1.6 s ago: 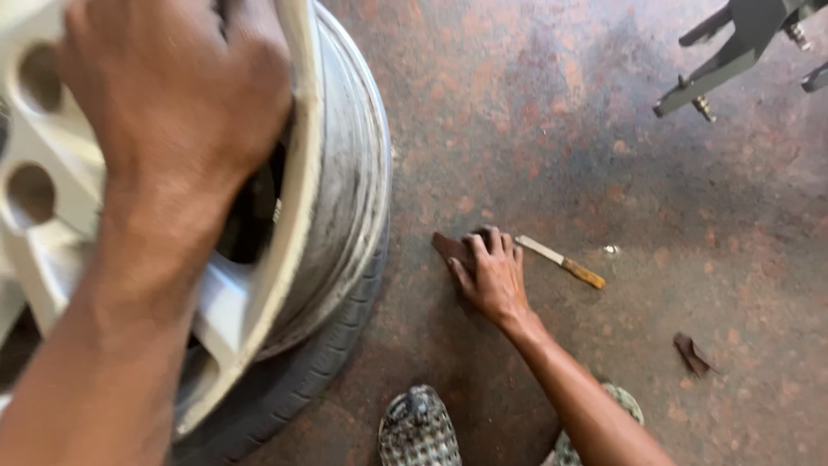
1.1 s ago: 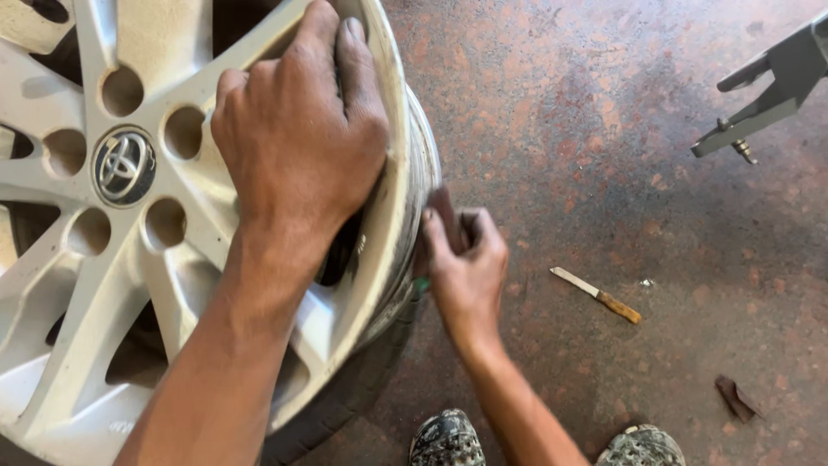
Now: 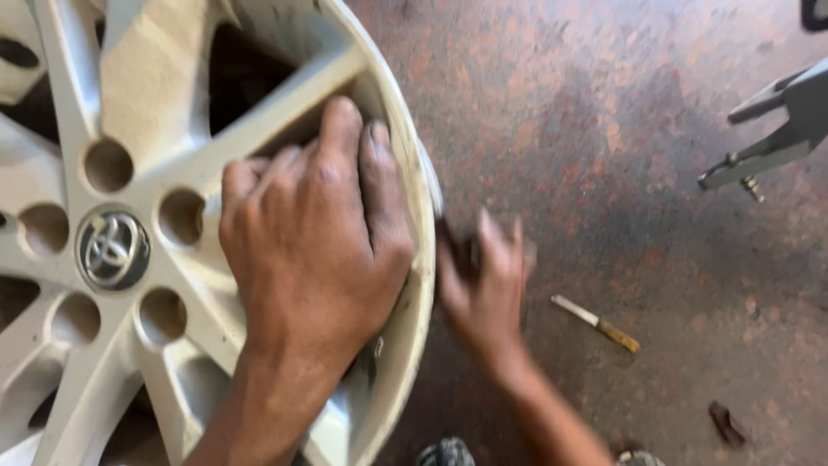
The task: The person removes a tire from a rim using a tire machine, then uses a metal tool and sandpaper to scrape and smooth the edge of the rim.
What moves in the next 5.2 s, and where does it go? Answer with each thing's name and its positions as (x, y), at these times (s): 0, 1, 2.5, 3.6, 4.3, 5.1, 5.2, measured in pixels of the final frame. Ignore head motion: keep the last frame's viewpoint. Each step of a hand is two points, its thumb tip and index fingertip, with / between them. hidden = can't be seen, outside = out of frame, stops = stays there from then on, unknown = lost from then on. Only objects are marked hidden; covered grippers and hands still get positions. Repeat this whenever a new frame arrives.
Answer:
silver Toyota alloy wheel rim: (129, 249) (127, 253) (125, 258) (108, 251) (115, 254) (109, 237) (110, 237)
folded brown sandpaper with green backing: (459, 252) (449, 273) (430, 173) (440, 189) (444, 265) (534, 226) (505, 249)
left hand: (375, 144)/(372, 152) (360, 143)/(359, 148) (351, 147)/(349, 143) (359, 142)/(354, 136) (346, 160)/(344, 159) (339, 121)/(340, 116) (335, 143)/(333, 138)
right hand: (437, 219)/(452, 202) (434, 213)/(444, 216) (426, 196)/(435, 197) (411, 166)/(428, 162) (431, 225)/(436, 233) (544, 195)/(520, 202) (520, 258)/(501, 250)

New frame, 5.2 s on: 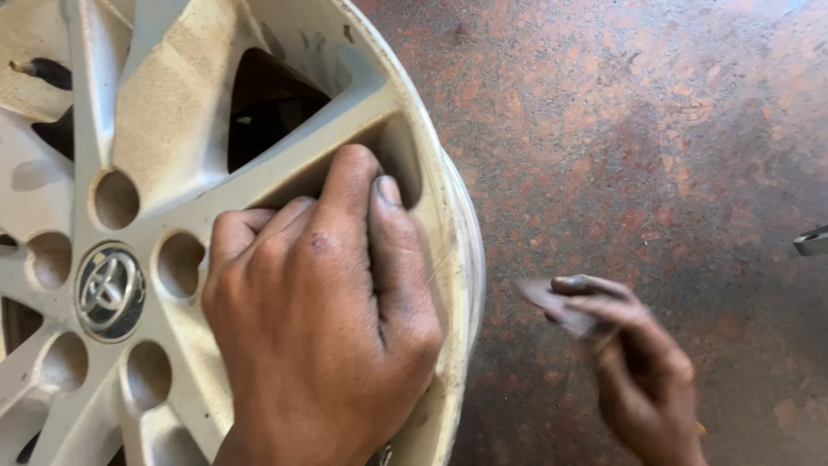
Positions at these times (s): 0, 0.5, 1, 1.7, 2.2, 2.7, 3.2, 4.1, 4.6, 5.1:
silver Toyota alloy wheel rim: (129, 287) (127, 304) (122, 293) (121, 288) (123, 295) (185, 227) (173, 277) (163, 307) (161, 330) (160, 327)
folded brown sandpaper with green backing: (567, 311) (500, 297) (455, 144) (454, 155) (465, 168) (697, 314) (491, 171) (523, 278) (505, 219) (518, 305)
left hand: (389, 190)/(386, 180) (396, 172)/(394, 167) (393, 193)/(386, 198) (395, 189)/(388, 186) (386, 197)/(381, 183) (36, 298)/(68, 306) (25, 447)/(22, 430) (466, 328)/(396, 173) (471, 375)/(412, 193) (476, 387)/(415, 200)
right hand: (585, 326)/(561, 310) (485, 295)/(489, 293) (441, 164)/(459, 160) (434, 165)/(452, 159) (449, 196)/(469, 197) (666, 314)/(647, 320) (547, 136)/(505, 76) (495, 274)/(505, 264) (482, 224)/(500, 223) (491, 268)/(506, 250)

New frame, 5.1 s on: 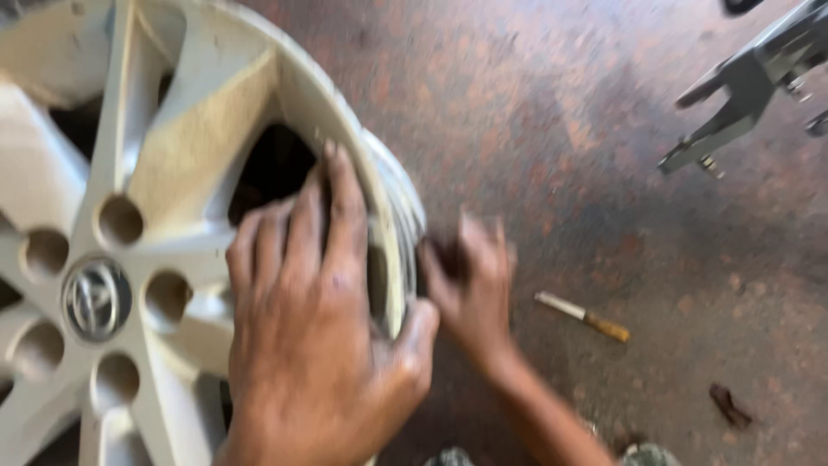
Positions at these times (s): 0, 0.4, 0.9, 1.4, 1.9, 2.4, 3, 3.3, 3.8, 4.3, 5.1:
folded brown sandpaper with green backing: (445, 255) (423, 192) (444, 256) (444, 261) (403, 161) (440, 285) (431, 213) (417, 180) (394, 146) (445, 275) (397, 157)
right hand: (416, 229)/(426, 211) (416, 205)/(433, 201) (415, 236)/(434, 228) (421, 224)/(454, 203) (393, 189)/(411, 167) (411, 246)/(425, 251) (405, 198)/(420, 189) (392, 183)/(409, 171) (394, 178)/(408, 164) (417, 252)/(435, 238) (380, 163)/(396, 160)

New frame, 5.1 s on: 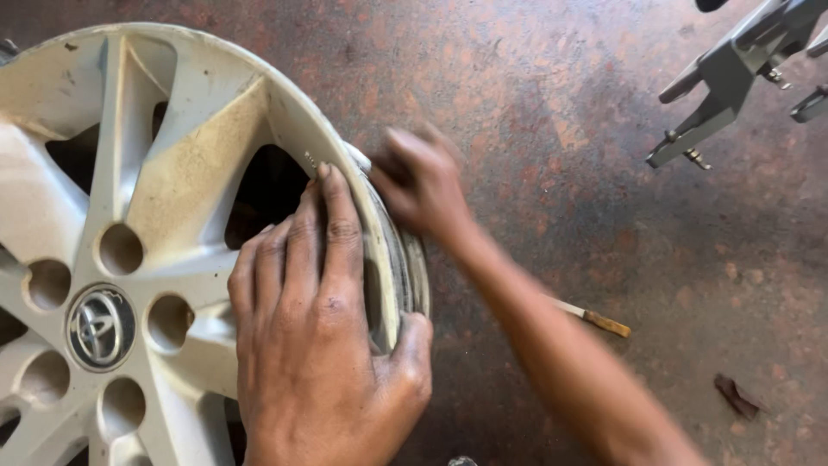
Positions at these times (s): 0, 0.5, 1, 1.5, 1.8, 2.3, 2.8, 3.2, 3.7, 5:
silver Toyota alloy wheel rim: (119, 321) (118, 328) (129, 291) (138, 256) (157, 228) (143, 237) (135, 275) (133, 287) (134, 287) (198, 243)
folded brown sandpaper with green backing: (391, 166) (366, 143) (563, 268) (352, 260) (410, 63) (447, 245) (451, 259) (446, 249) (390, 134) (462, 202)
left hand: (397, 318)/(317, 170) (397, 318)/(313, 171) outside outside (85, 443)/(47, 454) (424, 243)/(322, 93) (424, 283)/(345, 123) (426, 297)/(345, 128) (424, 305)/(345, 147) (444, 265)/(359, 103)
right hand: (375, 173)/(390, 169) (354, 166)/(377, 166) (561, 256)/(542, 272) (380, 238)/(346, 203) (451, 16)/(415, 33) (437, 243)/(445, 239) (420, 214)/(440, 202) (420, 216)/(432, 212) (400, 166)/(407, 160) (455, 199)/(458, 195)

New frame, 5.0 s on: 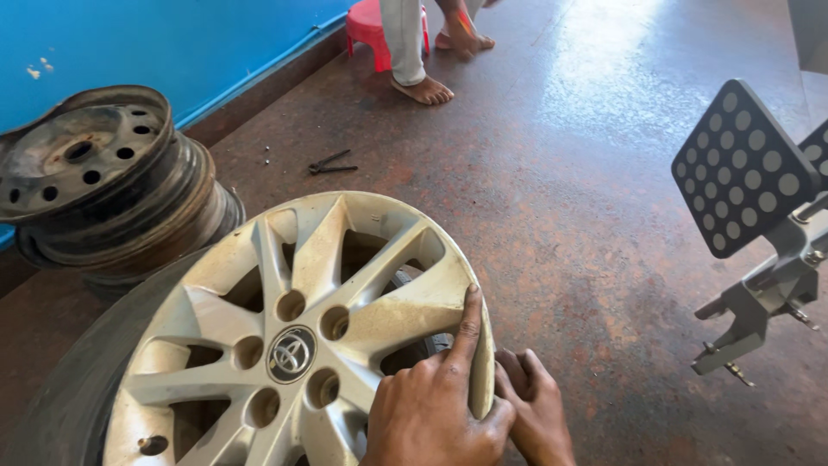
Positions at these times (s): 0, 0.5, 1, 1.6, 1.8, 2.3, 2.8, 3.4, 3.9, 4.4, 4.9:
silver Toyota alloy wheel rim: (295, 355) (301, 347) (300, 346) (297, 345) (297, 345) (274, 351) (261, 362) (308, 355) (332, 323) (301, 340) (254, 371)
folded brown sandpaper with green backing: (512, 373) (550, 402) (556, 391) (554, 409) (546, 410) (508, 401) (496, 363) (514, 330) (517, 330) (515, 336) (483, 330)
left hand: (498, 409)/(458, 284) (507, 402)/(462, 279) (506, 402)/(462, 278) (504, 404)/(461, 277) (504, 402)/(461, 276) (499, 409)/(460, 277) (489, 420)/(451, 292) (493, 405)/(457, 297) outside (502, 323)/(425, 247) (494, 382)/(413, 273)
right hand: (507, 369)/(509, 366) (546, 408)/(542, 379) (545, 423)/(539, 381) (557, 402)/(554, 387) (555, 397)/(545, 385) (506, 398)/(507, 385) (484, 366)/(493, 367) (488, 346)/(494, 349) (493, 316)/(497, 323) (491, 331)/(491, 335) (483, 349)/(489, 348)

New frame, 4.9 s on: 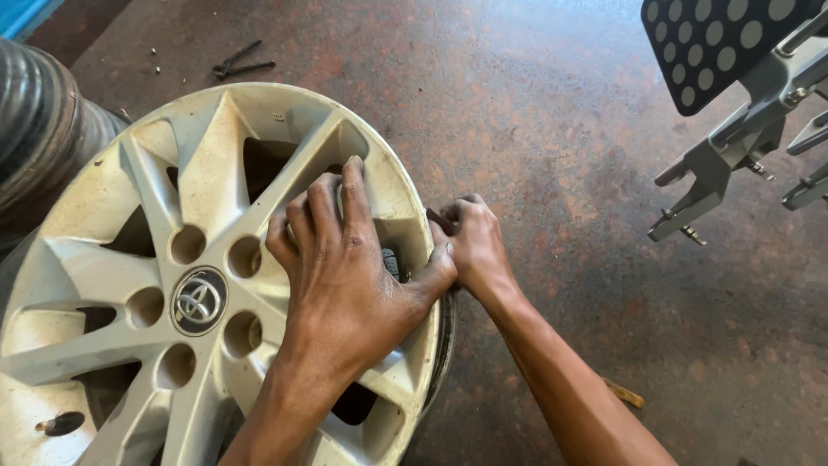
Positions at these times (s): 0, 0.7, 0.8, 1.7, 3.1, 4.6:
silver Toyota alloy wheel rim: (207, 302) (201, 314) (201, 314) (192, 309) (153, 325) (177, 318)
folded brown sandpaper with green backing: (441, 221) (438, 218) (470, 303) (462, 288) (456, 372) (443, 301)
left hand: (449, 272)/(345, 167) (444, 277)/(342, 170) (440, 277)/(341, 174) (436, 276)/(336, 174) (420, 282)/(316, 171) (413, 265)/(363, 215)
right hand: (442, 241)/(450, 239) (430, 240)/(444, 232) (439, 262)/(452, 258) (436, 259)/(461, 241) (447, 344)/(451, 348) (438, 327)/(441, 328)

